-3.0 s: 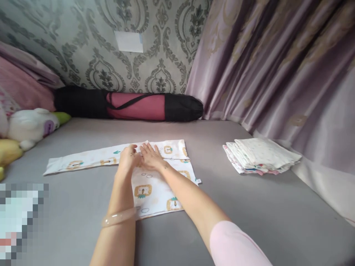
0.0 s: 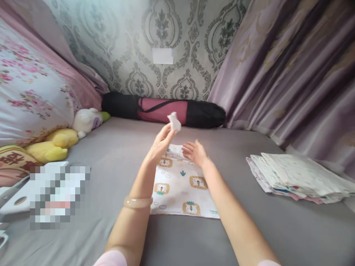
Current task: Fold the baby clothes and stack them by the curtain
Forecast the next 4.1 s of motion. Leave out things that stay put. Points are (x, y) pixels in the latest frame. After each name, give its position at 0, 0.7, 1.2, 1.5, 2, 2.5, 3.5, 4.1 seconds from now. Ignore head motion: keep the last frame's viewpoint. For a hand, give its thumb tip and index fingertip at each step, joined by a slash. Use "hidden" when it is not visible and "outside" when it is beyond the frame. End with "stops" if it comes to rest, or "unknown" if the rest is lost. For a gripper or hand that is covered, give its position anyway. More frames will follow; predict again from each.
left hand: (174, 129)/(175, 122) (160, 151)/(161, 146) (158, 149)/(158, 145) (157, 150)/(158, 145) (174, 149)/(173, 143) (172, 151)/(163, 144) stops
right hand: (196, 140)/(187, 142) (196, 151)/(195, 139) (201, 151)/(200, 141) (202, 152)/(200, 142) (177, 156)/(174, 148) (181, 156)/(184, 147) (190, 152)/(191, 144) (187, 152)/(190, 145)

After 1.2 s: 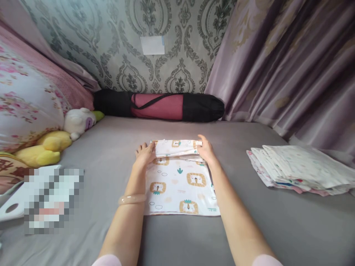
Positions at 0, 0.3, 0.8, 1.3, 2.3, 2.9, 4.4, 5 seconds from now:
left hand: (154, 147)/(154, 143) (154, 148)/(154, 143) (171, 146)/(169, 140) (168, 148)/(159, 142) (168, 147)/(162, 140) (168, 148)/(161, 141) (149, 173)/(152, 164) (131, 219)/(138, 210)
right hand: (199, 147)/(197, 136) (200, 148)/(198, 137) (174, 153)/(171, 145) (178, 153)/(181, 144) (186, 148)/(188, 140) (184, 149)/(188, 141) (202, 181)/(201, 166) (222, 222)/(213, 216)

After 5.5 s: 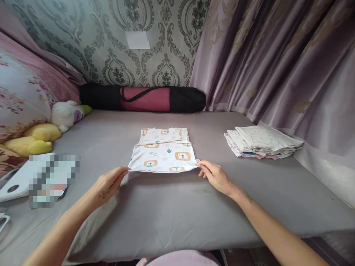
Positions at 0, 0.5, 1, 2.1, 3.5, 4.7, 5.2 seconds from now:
white lion-print baby shirt: (164, 151) (163, 155) (164, 170) (165, 148) stops
left hand: (125, 175)/(130, 172) (118, 183)/(130, 176) (118, 205)/(128, 201) (138, 139)/(139, 139) (163, 146)/(162, 139) (149, 143)/(142, 136) (146, 143)/(143, 139)
right hand: (203, 167)/(196, 167) (207, 174)/(195, 173) (216, 195)/(201, 195) (190, 135)/(189, 134) (166, 147)/(163, 139) (181, 140)/(185, 134) (182, 141)/(187, 136)

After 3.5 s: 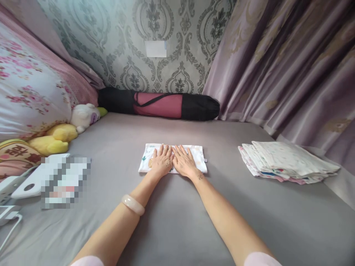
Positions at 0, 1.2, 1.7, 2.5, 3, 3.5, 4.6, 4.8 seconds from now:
left hand: (172, 156)/(172, 148) (158, 152)/(152, 144) (154, 151)/(152, 146) (151, 151)/(153, 147) (146, 147)/(148, 145) (141, 146)/(144, 145) (138, 145)/(143, 144) (138, 145)/(142, 144)
right hand: (175, 157)/(172, 148) (191, 151)/(196, 144) (192, 153)/(197, 146) (187, 155)/(190, 148) (177, 156)/(180, 147) (163, 156)/(167, 147) (148, 153)/(152, 145) (144, 154)/(148, 144)

